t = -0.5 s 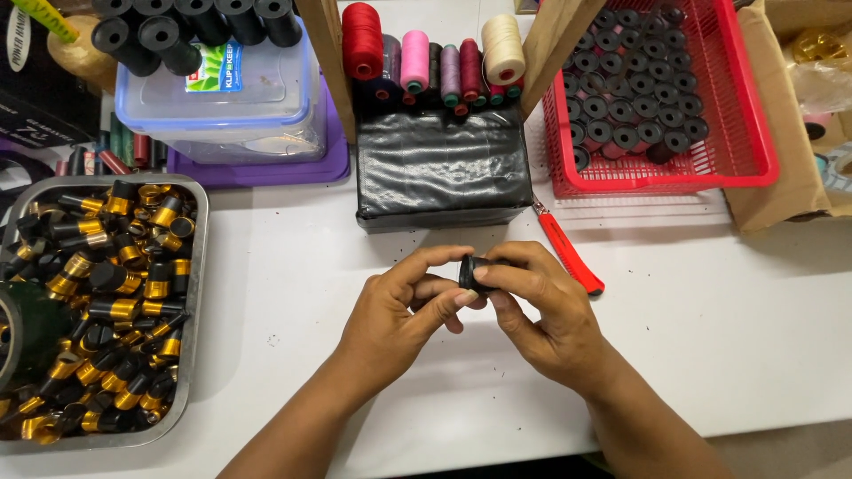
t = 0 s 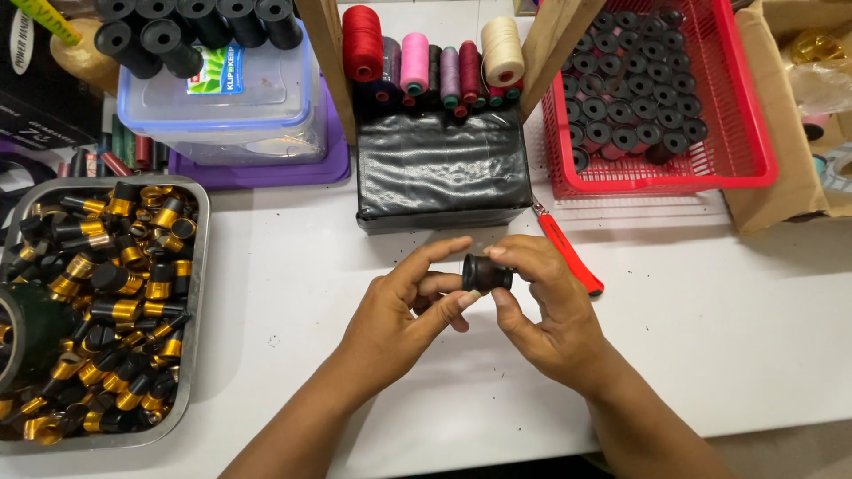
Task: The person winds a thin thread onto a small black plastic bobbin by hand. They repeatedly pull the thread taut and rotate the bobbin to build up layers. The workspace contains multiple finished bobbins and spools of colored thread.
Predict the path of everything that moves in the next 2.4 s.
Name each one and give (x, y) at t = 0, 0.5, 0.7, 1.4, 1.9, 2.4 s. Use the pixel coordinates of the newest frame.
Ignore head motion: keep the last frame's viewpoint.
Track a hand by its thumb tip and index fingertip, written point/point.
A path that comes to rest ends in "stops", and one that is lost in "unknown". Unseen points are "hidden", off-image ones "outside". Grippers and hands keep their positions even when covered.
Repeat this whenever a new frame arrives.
right hand: (499, 292)/(493, 249) (497, 295)/(494, 247) (503, 290)/(497, 243) (493, 293)/(489, 252) (493, 294)/(485, 255) (493, 294)/(480, 266)

